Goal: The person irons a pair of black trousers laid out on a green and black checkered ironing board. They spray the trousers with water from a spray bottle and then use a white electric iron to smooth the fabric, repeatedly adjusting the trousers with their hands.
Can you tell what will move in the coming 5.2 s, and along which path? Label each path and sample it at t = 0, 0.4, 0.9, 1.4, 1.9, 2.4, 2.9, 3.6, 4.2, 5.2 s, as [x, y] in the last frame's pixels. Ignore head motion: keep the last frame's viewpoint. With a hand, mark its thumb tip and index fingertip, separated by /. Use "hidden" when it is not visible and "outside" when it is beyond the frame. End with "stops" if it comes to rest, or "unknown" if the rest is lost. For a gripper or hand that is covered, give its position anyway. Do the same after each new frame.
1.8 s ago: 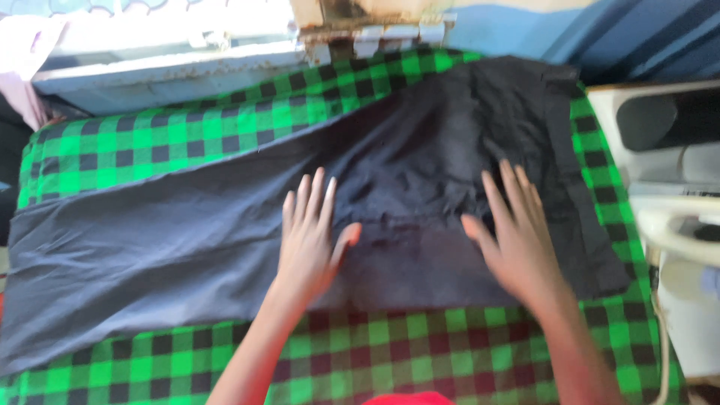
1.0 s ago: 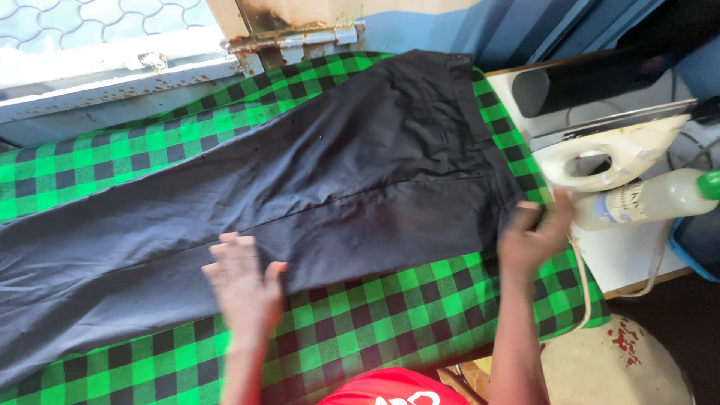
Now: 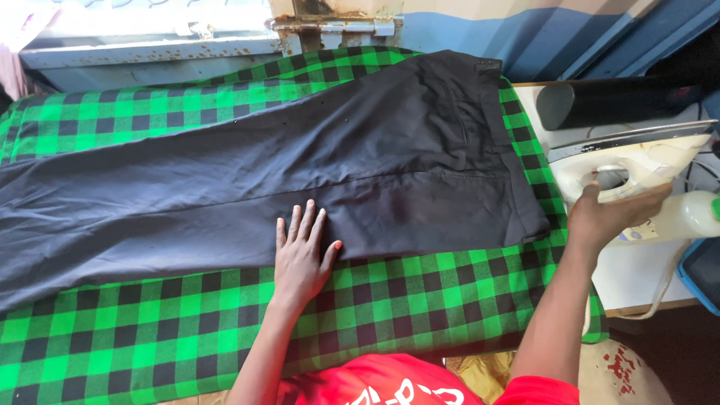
white electric iron: [624, 163] [623, 146] [468, 241] [391, 237] [435, 242] [434, 239] [400, 230] [421, 236] [429, 240] [420, 243]
left hand: [339, 243]/[323, 212] [338, 244]/[322, 212] [312, 239]/[294, 212] [268, 195]/[255, 196] [239, 188]/[247, 192] [266, 206]/[266, 208] [293, 205]/[288, 207] [278, 198]/[279, 201] [265, 201]/[278, 195] [269, 200]/[282, 191]
right hand: [595, 187]/[670, 188] [619, 158]/[651, 150] [446, 246]/[448, 217] [357, 242]/[374, 221] [412, 234]/[441, 238] [412, 221]/[438, 226] [370, 231]/[381, 209] [393, 224]/[399, 206] [402, 221]/[419, 208] [397, 242]/[421, 233]

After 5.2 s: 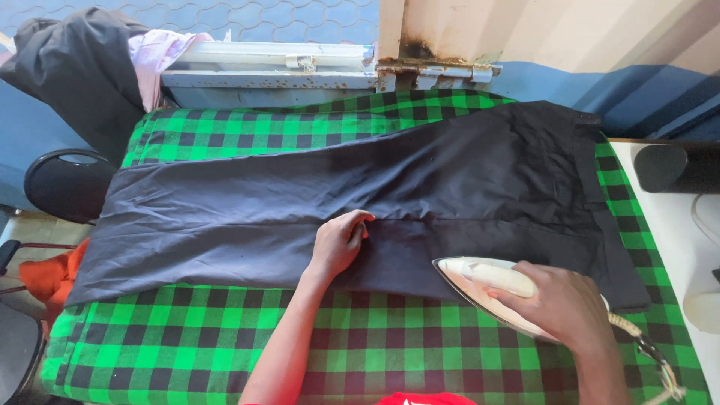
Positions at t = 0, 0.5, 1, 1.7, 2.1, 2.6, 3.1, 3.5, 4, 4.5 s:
white electric iron: [509, 295] [454, 287] [457, 280] [474, 300] [452, 294] [445, 292] [439, 280] [439, 279] [478, 300] [510, 318]
left hand: [358, 228]/[371, 221] [359, 225]/[370, 217] [357, 224]/[366, 213] [340, 220]/[348, 211] [342, 218]/[350, 210] [343, 216]/[350, 210] [343, 216]/[350, 210] [342, 216]/[349, 210] [342, 216]/[348, 213] [339, 218]/[343, 214]
right hand: [492, 293]/[515, 286] [436, 289]/[449, 267] [439, 271]/[453, 254] [465, 295]/[466, 276] [440, 295]/[445, 271] [432, 293]/[440, 268] [425, 275]/[433, 253] [425, 273]/[430, 250] [478, 294]/[478, 259] [505, 304]/[499, 267]

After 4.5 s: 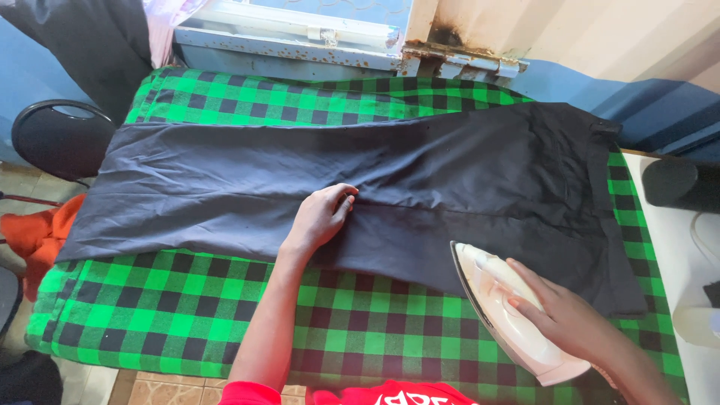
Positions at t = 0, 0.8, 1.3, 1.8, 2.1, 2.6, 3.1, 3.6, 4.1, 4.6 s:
black trousers: [371, 197] [371, 197] [371, 197] [371, 197] [371, 197] [371, 197] [371, 197] [371, 197] [356, 191] [335, 195]
white electric iron: [515, 313] [425, 270] [393, 262] [470, 275] [544, 309] [514, 302] [379, 271] [303, 237] [367, 251] [254, 241]
left hand: [351, 199]/[355, 196] [320, 195]/[325, 187] [312, 189]/[317, 183] [301, 172]/[308, 165] [286, 169]/[293, 162] [272, 166]/[287, 165] [227, 179]/[242, 178] [119, 261]/[119, 261] [44, 219]/[52, 213] [40, 214]/[51, 209]
right hand: [512, 299]/[508, 263] [415, 276]/[400, 240] [367, 266]/[365, 234] [453, 255]/[455, 229] [532, 287]/[537, 262] [495, 296]/[487, 265] [352, 288]/[350, 264] [273, 236]/[282, 217] [346, 244]/[355, 224] [229, 247]/[234, 221]

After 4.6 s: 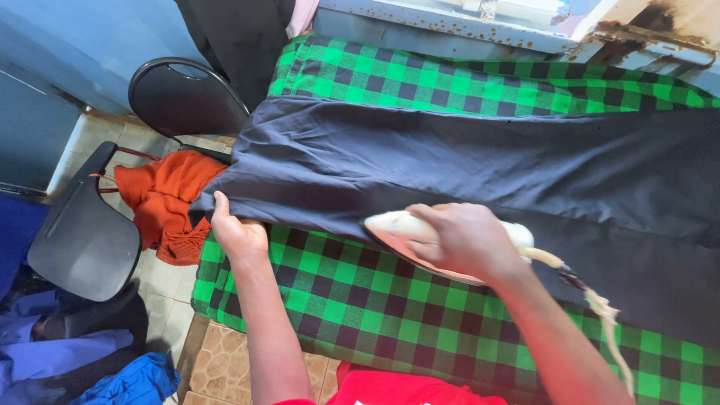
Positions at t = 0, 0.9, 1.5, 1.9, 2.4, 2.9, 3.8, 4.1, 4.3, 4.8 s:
black trousers: [506, 197] [498, 197] [510, 198] [524, 197] [536, 203] [513, 202] [502, 197] [502, 196] [521, 203] [540, 204]
white electric iron: [441, 244] [389, 216] [669, 319] [648, 322] [497, 282] [429, 256] [394, 241] [499, 276] [593, 307] outside
left hand: [215, 187]/[219, 182] [208, 191]/[218, 177] [267, 192]/[262, 178] [310, 197]/[311, 210] [283, 181]/[290, 197] [293, 189]/[289, 185] [265, 191]/[274, 195] [260, 195]/[270, 224] [285, 196]/[281, 207] [356, 228]/[346, 242]
right hand: [416, 248]/[414, 219] [358, 211]/[365, 191] [650, 297]/[651, 270] [622, 312]/[608, 280] [472, 291]/[463, 262] [396, 264]/[396, 232] [362, 250]/[368, 227] [474, 264]/[474, 243] [577, 294]/[566, 261] outside

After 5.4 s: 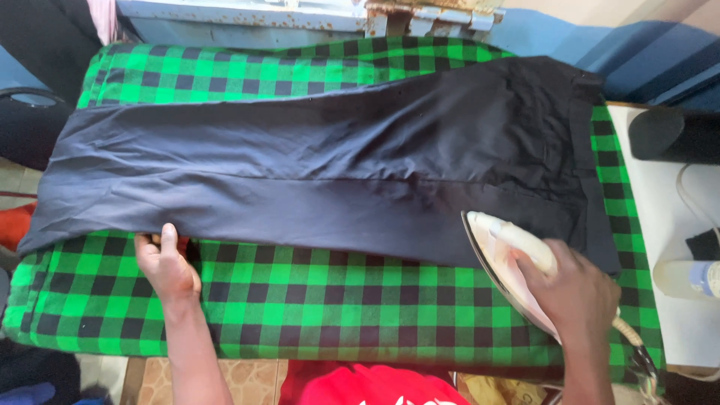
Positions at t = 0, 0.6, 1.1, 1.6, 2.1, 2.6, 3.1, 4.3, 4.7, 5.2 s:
black trousers: [338, 171] [343, 157] [341, 174] [337, 173] [333, 167] [336, 171] [341, 170] [317, 171] [297, 178] [314, 169]
white electric iron: [520, 268] [385, 199] [309, 174] [354, 129] [470, 91] [463, 112] [325, 118] [251, 118] [170, 113] [204, 132]
left hand: [168, 226]/[161, 224] [206, 231]/[212, 227] [138, 221]/[130, 218] [143, 222]/[122, 216] [138, 223]/[124, 213] [141, 222]/[131, 216] [145, 220]/[134, 216] [118, 221]/[114, 214] [99, 218]/[100, 213] [106, 219]/[94, 223]
right hand: [517, 256]/[544, 253] [368, 188]/[397, 180] [291, 170]/[316, 152] [341, 118]/[367, 101] [457, 63]/[494, 65] [453, 103]/[474, 97] [306, 115]/[328, 92] [228, 121]/[253, 104] [128, 108]/[161, 90] [165, 132]/[203, 116]

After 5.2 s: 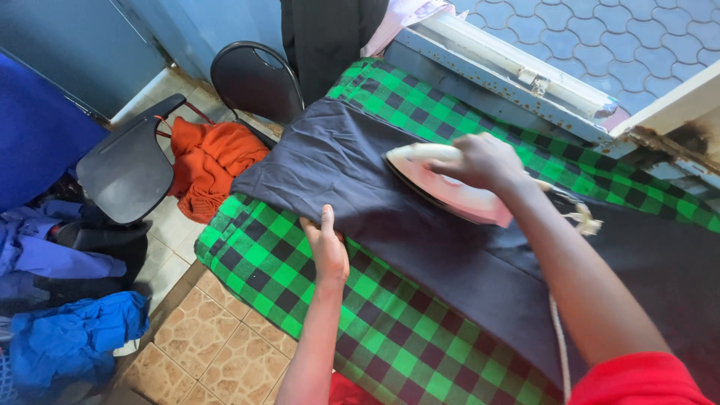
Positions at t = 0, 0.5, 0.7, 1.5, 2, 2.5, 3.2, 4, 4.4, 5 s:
black trousers: [506, 253] [521, 284] [512, 270] [487, 252] [510, 280] [490, 277] [502, 285] [492, 275] [474, 251] [489, 265]
white electric iron: [450, 182] [552, 248] [562, 247] [433, 162] [481, 217] [512, 235] [514, 236] [496, 232] [399, 154] [528, 287]
left hand: [326, 205]/[307, 201] [377, 144]/[383, 132] [380, 126]/[371, 117] [288, 218]/[277, 209] [235, 147]/[230, 160] [236, 152]/[226, 170] [243, 167]/[241, 158] [237, 148]/[220, 140] [214, 143]/[196, 130] [251, 167]/[255, 148]
right hand: [426, 170]/[451, 166] [541, 244]/[575, 245] [550, 243]/[595, 244] [414, 140]/[440, 138] [462, 188]/[484, 188] [498, 208]/[519, 211] [499, 204]/[533, 226] [474, 212]/[494, 214] [376, 132]/[405, 129] [509, 269]/[529, 277]

